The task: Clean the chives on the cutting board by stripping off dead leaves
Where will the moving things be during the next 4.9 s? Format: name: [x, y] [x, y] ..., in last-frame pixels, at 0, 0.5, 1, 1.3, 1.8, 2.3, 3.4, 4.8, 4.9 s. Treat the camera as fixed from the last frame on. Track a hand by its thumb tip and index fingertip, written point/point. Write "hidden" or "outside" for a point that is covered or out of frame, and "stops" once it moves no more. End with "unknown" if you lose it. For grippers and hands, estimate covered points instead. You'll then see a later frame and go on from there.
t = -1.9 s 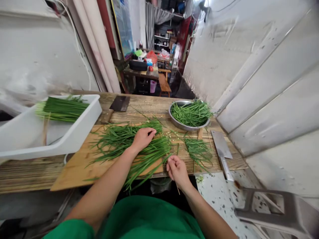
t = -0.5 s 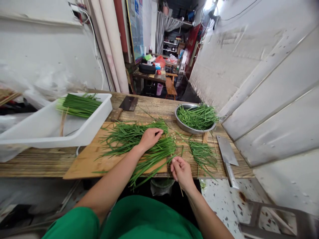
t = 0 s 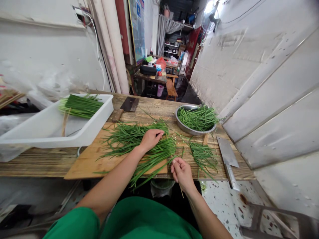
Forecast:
bunch of chives on a bamboo skewer: [158, 155] [157, 154] [157, 154] [159, 151] [176, 102] [168, 103] [165, 138] [147, 164] [149, 163]
left hand: [163, 134]/[165, 134] [165, 139]/[167, 139] [160, 133]/[163, 132] [158, 140]/[161, 124] [147, 140]/[150, 137] [146, 99]/[155, 91] [167, 110]/[166, 124] [110, 143]/[114, 137] [135, 138]/[138, 131]
right hand: [174, 160]/[173, 165] [174, 160]/[173, 166] [174, 160]/[173, 166] [176, 155]/[175, 160] [206, 111]/[203, 117] [206, 101]/[201, 106] [197, 130]/[200, 142] [175, 171]/[173, 178] [174, 171]/[172, 176]

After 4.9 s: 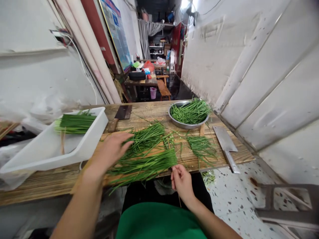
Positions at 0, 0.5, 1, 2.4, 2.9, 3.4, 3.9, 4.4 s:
bunch of chives on a bamboo skewer: [149, 165] [155, 159] [157, 157] [157, 157] [157, 157] [158, 157] [158, 157] [162, 158]
left hand: [131, 144]/[133, 136] [157, 135]/[158, 136] [162, 134]/[162, 135] [162, 135]/[162, 136] [162, 135]/[162, 136] [165, 141]/[166, 142] [160, 138]/[161, 138] [168, 139]/[166, 140]
right hand: [174, 167]/[173, 172] [173, 163]/[172, 168] [175, 158]/[172, 162] [175, 158]/[172, 161] [175, 157]/[172, 161] [175, 157]/[172, 162] [176, 158]/[173, 162] [178, 158]/[177, 163]

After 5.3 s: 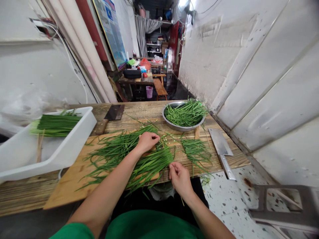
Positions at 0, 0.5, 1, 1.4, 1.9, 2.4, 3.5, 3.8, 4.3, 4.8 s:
left hand: [160, 139]/[160, 140] [161, 146]/[162, 149] [159, 141]/[157, 143] [160, 136]/[160, 137] [160, 139]/[160, 141] [160, 140]/[160, 142] [160, 149]/[164, 148] [154, 137]/[156, 136] [150, 144]/[148, 145] [149, 142]/[149, 144]

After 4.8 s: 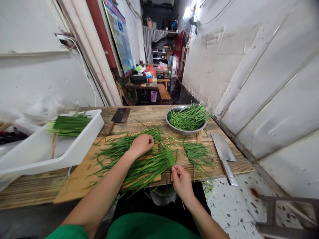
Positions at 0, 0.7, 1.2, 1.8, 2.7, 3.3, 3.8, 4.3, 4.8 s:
left hand: [152, 144]/[153, 146] [162, 140]/[162, 142] [162, 140]/[163, 141] [162, 140]/[163, 142] [162, 141]/[163, 142] [162, 142]/[164, 142] [164, 148]/[166, 150] [163, 149]/[166, 150] [154, 141]/[155, 141]

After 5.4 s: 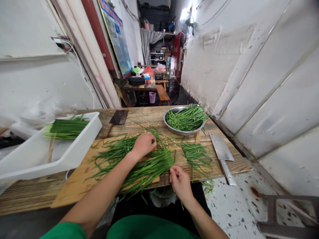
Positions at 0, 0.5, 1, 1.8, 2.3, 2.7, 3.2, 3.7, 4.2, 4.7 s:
left hand: [155, 142]/[155, 144] [151, 150]/[151, 149] [158, 144]/[158, 145] [160, 142]/[160, 144] [161, 141]/[161, 144] [161, 142]/[161, 144] [161, 142]/[162, 139] [160, 142]/[161, 142] stops

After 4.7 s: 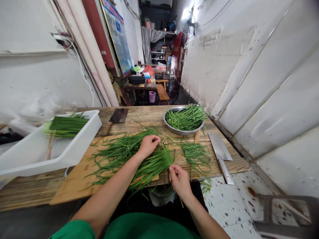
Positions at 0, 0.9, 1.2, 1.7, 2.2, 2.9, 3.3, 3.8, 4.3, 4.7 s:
single green chive stalk: hidden hidden hidden hidden hidden [132, 135] [106, 122] [140, 145] [144, 150] [144, 150]
left hand: [160, 141]/[161, 141] [160, 141]/[161, 141] [161, 145]/[163, 147] [142, 134]/[144, 134] [141, 141]/[142, 140] [148, 129]/[148, 128] [117, 110]/[116, 109] [158, 138]/[156, 137] [162, 140]/[160, 142] [162, 140]/[160, 142]

